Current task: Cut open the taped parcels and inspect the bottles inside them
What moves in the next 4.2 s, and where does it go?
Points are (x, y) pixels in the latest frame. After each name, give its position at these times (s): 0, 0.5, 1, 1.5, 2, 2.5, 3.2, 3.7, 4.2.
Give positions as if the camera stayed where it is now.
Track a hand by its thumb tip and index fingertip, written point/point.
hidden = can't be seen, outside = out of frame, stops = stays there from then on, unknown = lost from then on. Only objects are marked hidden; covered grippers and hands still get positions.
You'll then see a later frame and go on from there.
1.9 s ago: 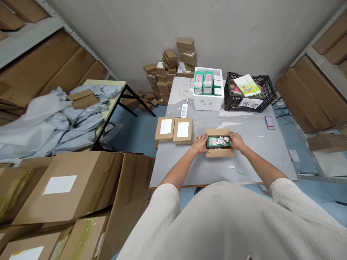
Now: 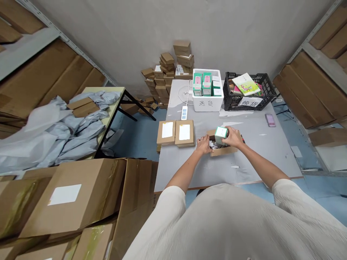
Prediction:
open cardboard carton with paper filler: (221, 144) (226, 145) (230, 146) stops
green and white product box: (222, 135) (224, 129) (220, 129) (224, 131) (225, 135) (228, 142) (226, 158) (221, 154) (220, 153)
left hand: (213, 151)/(211, 135) (216, 142)/(210, 128) (220, 136)/(214, 125) (221, 139)/(220, 127) (223, 142)/(222, 129) (224, 150)/(223, 136) (224, 164)/(223, 153) (218, 159)/(218, 148) (215, 154)/(217, 146)
right hand: (223, 139)/(223, 129) (234, 125)/(234, 128) (229, 129)/(228, 125) (227, 138)/(227, 121) (228, 141)/(225, 126) (230, 149)/(226, 134) (230, 163)/(225, 151) (224, 158)/(221, 147) (227, 151)/(225, 142)

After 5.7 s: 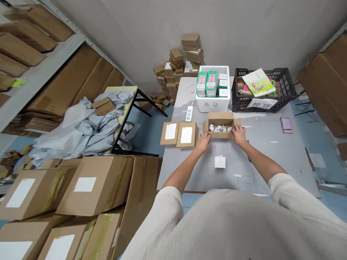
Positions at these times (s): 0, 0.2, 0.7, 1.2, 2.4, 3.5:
open cardboard carton with paper filler: (221, 126) (220, 129) (219, 137) stops
green and white product box: (220, 162) (220, 162) (221, 161) (223, 152) stops
left hand: (208, 140)/(212, 137) (209, 145)/(214, 141) (219, 168)/(220, 155) (222, 157)/(221, 143) (221, 157)/(221, 145) (220, 157)/(218, 149)
right hand: (232, 134)/(230, 132) (231, 137)/(228, 135) (223, 168)/(220, 153) (225, 156)/(222, 145) (223, 150)/(223, 144) (225, 149)/(224, 148)

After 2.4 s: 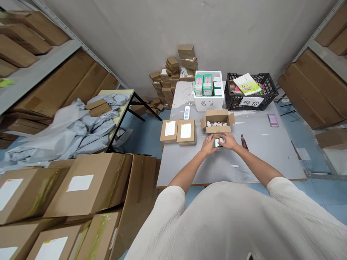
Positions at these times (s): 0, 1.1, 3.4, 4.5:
pale blue bottle: hidden hidden (223, 131) (216, 126)
left hand: (218, 149)/(217, 138) (218, 149)/(216, 142) (220, 139)/(217, 129) (220, 126)/(216, 125)
right hand: (220, 142)/(219, 138) (222, 141)/(221, 141) (226, 121)/(224, 117) (215, 138)/(217, 131)

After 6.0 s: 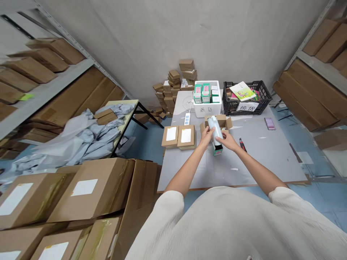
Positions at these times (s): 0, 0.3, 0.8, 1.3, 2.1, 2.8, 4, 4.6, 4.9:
pale blue bottle: (215, 130) (214, 131) (213, 132) (213, 132) (218, 133) (221, 132) (222, 139) stops
left hand: (216, 127)/(214, 127) (215, 127)/(212, 127) (213, 125)/(213, 130) (209, 124)/(212, 130) (219, 137)/(216, 127) (219, 144)/(216, 135) (209, 148)/(212, 141) stops
right hand: (215, 138)/(216, 133) (216, 137)/(216, 134) (218, 135)/(217, 136) (222, 130)/(217, 133) (215, 136)/(218, 124) (221, 133)/(224, 122) (223, 140)/(221, 130) stops

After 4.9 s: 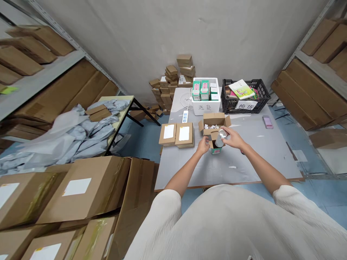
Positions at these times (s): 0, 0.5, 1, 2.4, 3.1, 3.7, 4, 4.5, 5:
green and white product box: (216, 148) (216, 150) (216, 147) (217, 146) (217, 145) (217, 146) (219, 148) (223, 131) (223, 111)
left hand: (209, 146)/(209, 139) (210, 146)/(210, 139) (210, 147)/(211, 139) (214, 145)/(213, 142) (216, 148)/(214, 142) (215, 149)/(214, 142) (219, 150)/(215, 139) (221, 126)/(218, 124) (211, 120)/(212, 122)
right hand: (223, 139)/(220, 128) (218, 144)/(212, 133) (217, 147)/(218, 142) (222, 143)/(220, 141) (219, 148)/(218, 142) (221, 150)/(219, 144) (223, 145)/(224, 140) (228, 139)/(230, 136) (224, 118)/(228, 118)

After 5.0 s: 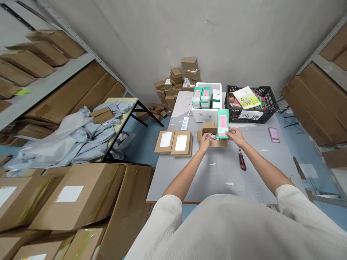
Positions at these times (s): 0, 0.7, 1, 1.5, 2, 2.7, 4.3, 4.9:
open cardboard carton with paper filler: (213, 135) (213, 135) (213, 135) (213, 136) (215, 137) (200, 137) hidden hidden
green and white product box: (223, 124) (213, 95) stops
left hand: (210, 132)/(212, 133) (204, 131)/(205, 130) (204, 132)/(205, 130) (201, 136)/(201, 134) (205, 143)/(199, 139) (186, 147)/(179, 142) (181, 157)/(180, 150) (190, 165)/(190, 154)
right hand: (224, 132)/(229, 130) (215, 100)/(218, 102) (216, 99)/(217, 103) (224, 119)/(224, 119) (228, 139)/(227, 140) (217, 136)/(216, 137) unknown

